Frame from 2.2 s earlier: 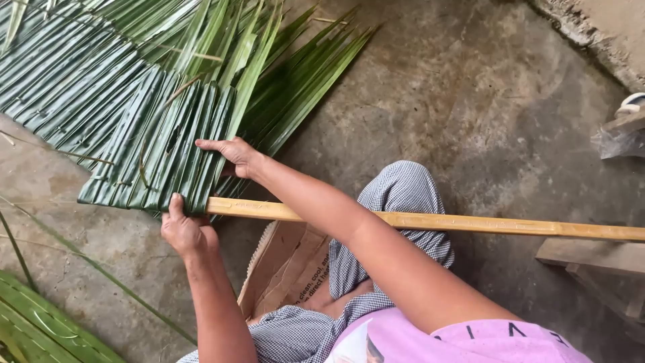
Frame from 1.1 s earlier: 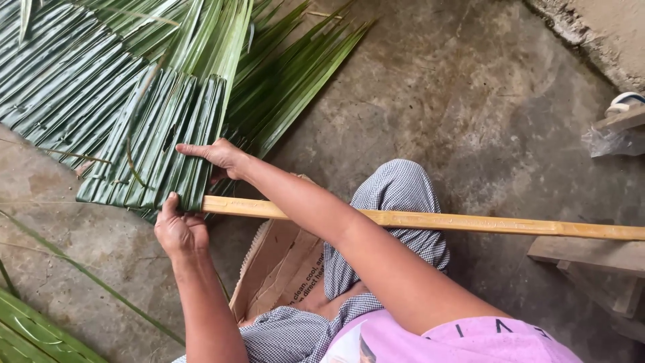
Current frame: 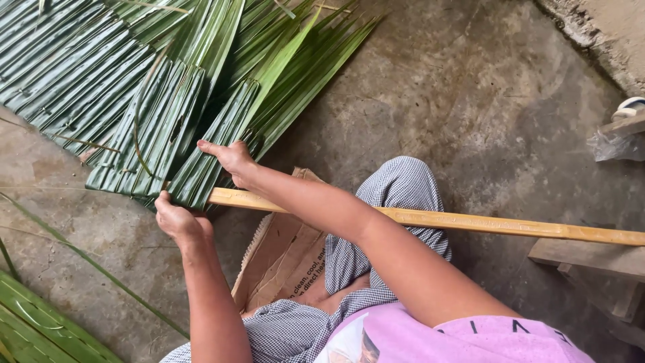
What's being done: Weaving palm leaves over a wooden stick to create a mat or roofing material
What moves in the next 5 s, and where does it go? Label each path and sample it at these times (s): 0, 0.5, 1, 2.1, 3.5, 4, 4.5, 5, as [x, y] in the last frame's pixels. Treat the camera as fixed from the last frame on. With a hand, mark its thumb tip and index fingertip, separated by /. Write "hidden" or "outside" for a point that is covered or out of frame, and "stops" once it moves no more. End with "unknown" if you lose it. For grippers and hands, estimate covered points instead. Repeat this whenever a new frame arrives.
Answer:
thin palm stitching strip: [138, 153] [136, 153] [137, 153] [138, 152] [123, 152] [120, 144] stops
left hand: [159, 188]/[161, 185] [161, 189]/[161, 185] [161, 188]/[162, 183] [162, 190]/[171, 186] [71, 177]/[72, 168] [85, 187]/[77, 184] [128, 192]/[139, 183] [127, 184]/[134, 184]
right hand: [187, 142]/[211, 152] [192, 144]/[216, 155] [190, 143]/[213, 153] [193, 143]/[214, 156] [191, 145]/[200, 159] [195, 146]/[193, 147] [196, 143]/[200, 155] [185, 134]/[208, 148]

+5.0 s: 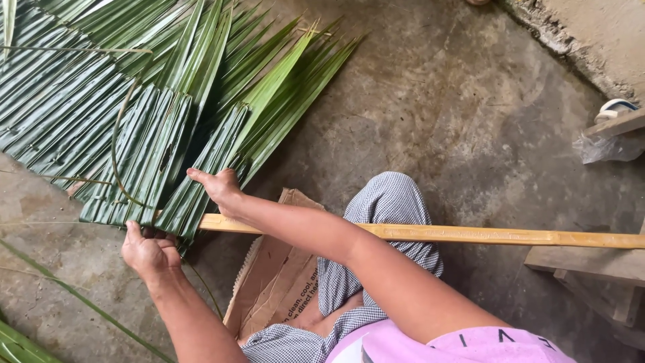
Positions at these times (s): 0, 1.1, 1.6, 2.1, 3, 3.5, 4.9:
thin palm stitching strip: [117, 179] [132, 185] [127, 182] [122, 181] [120, 183] [125, 185] [125, 184]
left hand: [123, 220]/[130, 218] [128, 217]/[133, 218] [128, 218]/[132, 216] [125, 217]/[124, 217] [107, 219]/[85, 208] stops
right hand: [176, 168]/[200, 179] [195, 173]/[197, 174] [193, 168]/[203, 177] [192, 171]/[194, 176] [191, 173]/[192, 173] [189, 171]/[203, 178] [188, 168]/[198, 176]

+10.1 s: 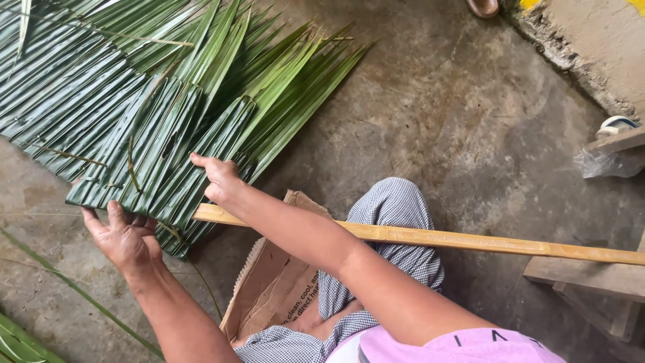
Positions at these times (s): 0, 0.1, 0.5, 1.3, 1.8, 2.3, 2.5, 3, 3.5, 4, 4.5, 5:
folded palm leaf panel: [159, 148] [158, 148] [151, 150] [145, 146] [142, 147] [142, 150] [143, 146] [155, 148] [156, 140] stops
long wooden stick: [414, 236] [413, 236] [410, 228] [383, 224] [380, 225] [381, 225] [384, 227] [398, 231] [408, 234] [410, 238] stops
thin palm stitching strip: [131, 169] [131, 168] [127, 169] [136, 159] [133, 163] [131, 165] [131, 165] [131, 175] [114, 167] [122, 168] [108, 173] [106, 172]
left hand: [112, 202]/[84, 195] [111, 202]/[89, 192] [101, 206]/[111, 209] [100, 199]/[109, 198] [98, 201]/[107, 196] [112, 205]/[119, 201] [131, 198]/[123, 197] [149, 200]/[138, 205] [148, 198]/[129, 203] [148, 198]/[131, 201] [100, 190]/[98, 188] [94, 174]/[95, 169]
right hand: [193, 158]/[196, 160] [193, 158]/[195, 159] [188, 158]/[191, 162] [179, 144]/[179, 145] [176, 146]/[177, 146] [172, 147]/[173, 148] [157, 146]/[183, 147] [164, 158]/[192, 159] [155, 189]/[175, 195] [150, 184]/[172, 186] [154, 191]/[156, 189] [152, 189]/[158, 191]

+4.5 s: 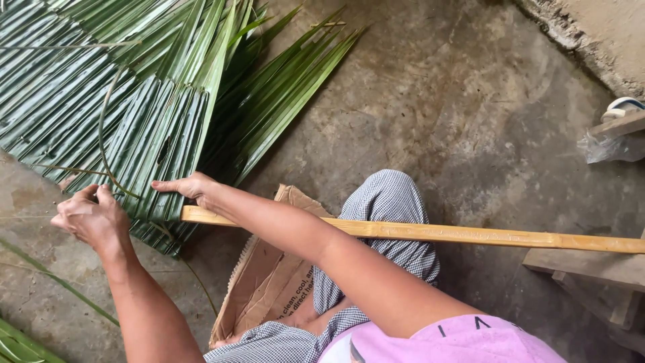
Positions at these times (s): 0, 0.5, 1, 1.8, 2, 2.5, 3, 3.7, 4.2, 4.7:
folded palm leaf panel: [156, 143] [156, 142] [155, 146] [147, 150] [147, 149] [147, 148] [143, 150] [126, 152] [100, 151] [107, 154]
long wooden stick: [405, 231] [403, 231] [405, 233] [392, 224] [392, 224] [392, 225] [392, 225] [392, 226] [394, 229] [403, 231]
thin palm stitching strip: [107, 173] [105, 172] [81, 176] [89, 200] [91, 198] [98, 196] [108, 194] [123, 187] [150, 115] [146, 130]
left hand: [100, 190]/[98, 188] [93, 174]/[94, 170] [63, 169]/[67, 173] [113, 199]/[117, 202] [120, 197]/[123, 200] [123, 197]/[125, 199] [140, 196]/[138, 200] [132, 217]/[133, 210] [178, 227]/[153, 211] [136, 230]/[135, 219]
right hand: [153, 189]/[155, 188] [150, 188]/[157, 190] [154, 189]/[154, 188] [154, 183]/[170, 185] [154, 183]/[170, 184] [153, 183]/[170, 185] [146, 183]/[162, 183] [137, 174]/[149, 180] [121, 167]/[130, 175] [128, 172]/[138, 180]

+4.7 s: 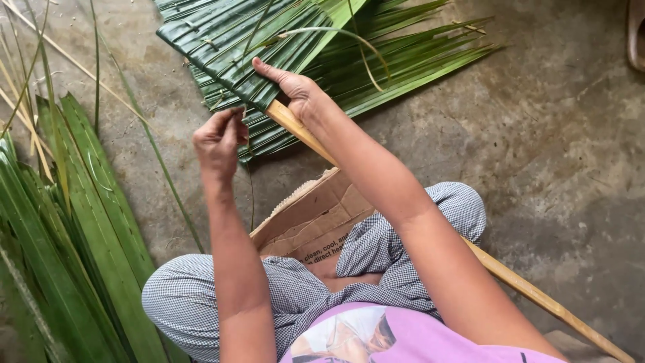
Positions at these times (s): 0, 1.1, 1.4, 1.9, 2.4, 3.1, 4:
folded palm leaf panel: [247, 38] [249, 46] [247, 46] [250, 45] [246, 45] [242, 43] [260, 54]
long wooden stick: [469, 248] [474, 251] [471, 247] [466, 241] [469, 244] [465, 238] [450, 235]
thin palm stitching strip: [292, 32] [299, 35] [298, 34] [297, 36] [295, 34] [297, 32] [297, 56]
left hand: [237, 119]/[241, 108] [252, 115]/[251, 105] [251, 114]/[249, 109] [255, 114]/[254, 108] [256, 114]/[257, 111] [259, 110]/[259, 97] [255, 107]/[250, 98]
right hand: [255, 63]/[256, 76] [257, 71]/[257, 82] [257, 71]/[258, 82] [256, 72]/[258, 83] [255, 71]/[257, 82] [255, 71]/[257, 84] [254, 85]/[269, 96]

